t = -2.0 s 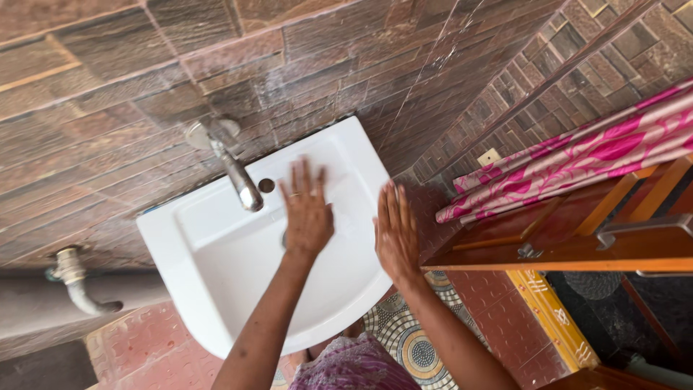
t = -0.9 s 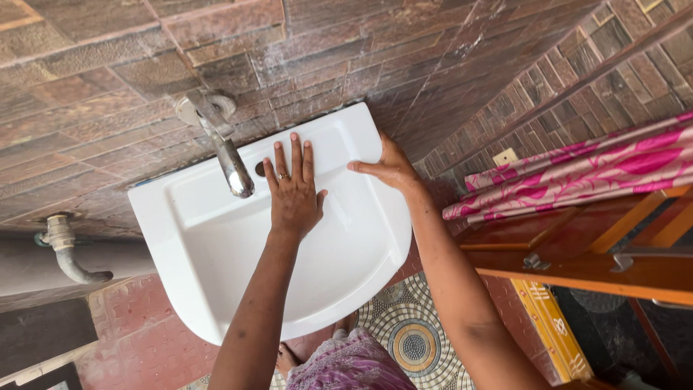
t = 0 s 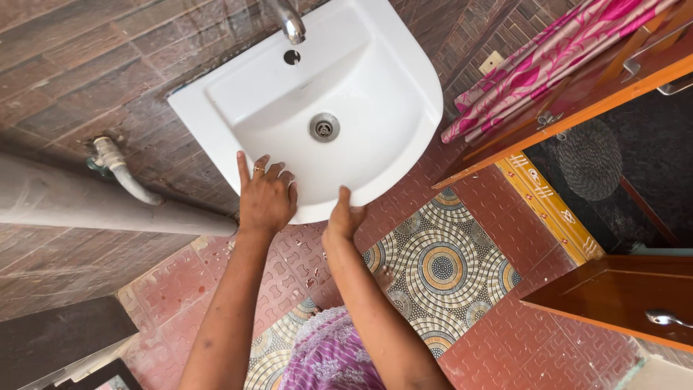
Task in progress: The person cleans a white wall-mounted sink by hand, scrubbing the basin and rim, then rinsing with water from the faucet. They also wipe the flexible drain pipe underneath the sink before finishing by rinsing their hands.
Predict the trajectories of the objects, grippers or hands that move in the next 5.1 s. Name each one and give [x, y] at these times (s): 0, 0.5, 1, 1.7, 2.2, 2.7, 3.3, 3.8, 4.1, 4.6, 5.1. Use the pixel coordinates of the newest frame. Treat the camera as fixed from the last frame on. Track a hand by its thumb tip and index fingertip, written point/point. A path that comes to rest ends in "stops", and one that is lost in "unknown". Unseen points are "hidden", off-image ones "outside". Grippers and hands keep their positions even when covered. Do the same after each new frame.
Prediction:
chrome tap with turn handle: [280, 8] [280, 8] [280, 8] [280, 8] [280, 8] [291, 37] [277, 5] outside stops
left hand: [291, 184]/[287, 178] [286, 184]/[286, 183] [267, 206]/[260, 180] [234, 229]/[215, 206] [240, 54]/[240, 8] outside [272, 3]/outside [201, 211]/[184, 197] [216, 231]/[200, 217] [231, 216]/[219, 202] [248, 148]/[238, 125]
right hand: [344, 186]/[357, 182] [372, 168]/[381, 166] [320, 228]/[316, 228] [231, 196]/[207, 169] [328, 97]/[318, 107] [293, 61]/[291, 64] [259, 126]/[250, 122] [220, 150]/[231, 136] [292, 201]/[298, 183] [236, 163]/[196, 139] [369, 181]/[357, 156]

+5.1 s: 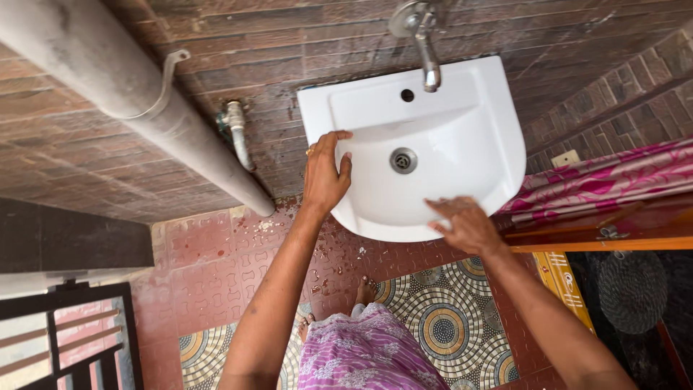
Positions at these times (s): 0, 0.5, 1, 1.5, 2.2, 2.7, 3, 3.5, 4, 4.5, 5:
chrome tap with turn handle: [424, 43] [424, 43] [439, 63] [437, 71] [441, 72] [444, 73] [442, 56] [447, 77] [455, 52] [450, 45] [450, 45]
left hand: [346, 154]/[347, 133] [430, 39]/[458, 18] [453, 23]/[448, 19] [466, 22]/[458, 6] [465, 13]/[466, 1] [449, 31]/[464, 12] [463, 31]/[458, 21] [463, 22]/[465, 2] [455, 25]/[472, 5] [403, 142]/[423, 118] [399, 206]/[384, 209]
right hand: [425, 224]/[422, 197] [432, 109]/[426, 121] [408, 90]/[408, 101] [394, 115]/[390, 120] [398, 105]/[394, 111] [405, 91]/[412, 106] [415, 92]/[414, 90] [417, 103]/[418, 109] [449, 193]/[456, 191] [368, 211]/[367, 213] [488, 189]/[527, 186]

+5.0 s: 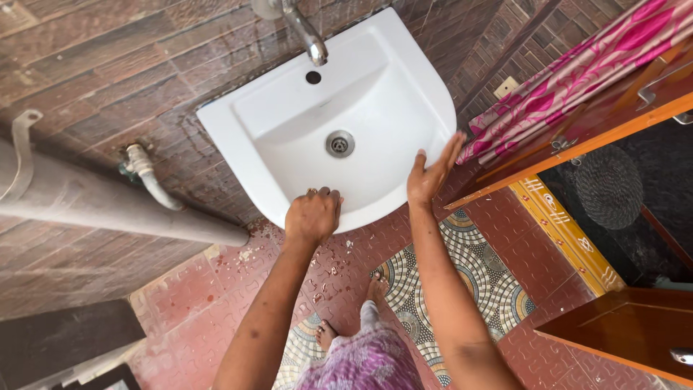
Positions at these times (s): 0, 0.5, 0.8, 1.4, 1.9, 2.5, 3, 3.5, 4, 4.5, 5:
chrome tap with turn handle: [298, 22] [298, 22] [298, 22] [298, 22] [298, 22] [298, 22] [298, 22] [322, 58] [323, 52] [304, 1] [304, 1]
left hand: [341, 200]/[329, 207] [339, 197]/[330, 205] [339, 196]/[329, 207] [338, 193]/[333, 200] [334, 194]/[329, 205] [334, 196]/[330, 204] [304, 23]/outside outside/[320, 2] outside [306, 34]/[297, 2] [339, 191]/[332, 186]
right hand: [424, 152]/[458, 136] [402, 179]/[410, 179] [464, 124]/[443, 120] [344, 203]/[330, 196] [411, 179]/[394, 167] [388, 221]/[350, 230] [364, 117]/[351, 121] [314, 90]/[318, 97] [313, 95]/[322, 103] [374, 91]/[381, 105] [365, 163]/[365, 169]

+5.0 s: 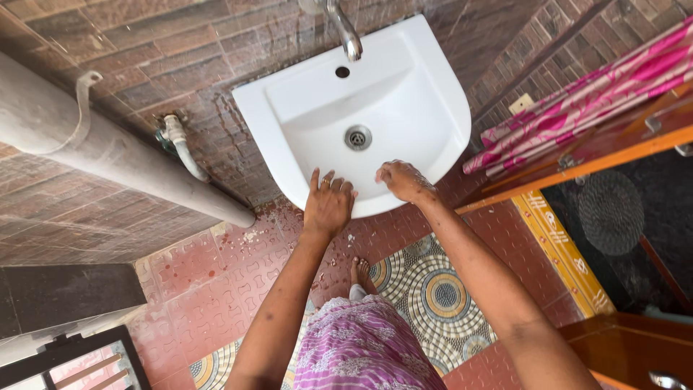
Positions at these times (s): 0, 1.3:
left hand: [354, 194]/[347, 188] [483, 254]/[490, 249]
right hand: [381, 170]/[379, 175] [488, 252]/[491, 232]

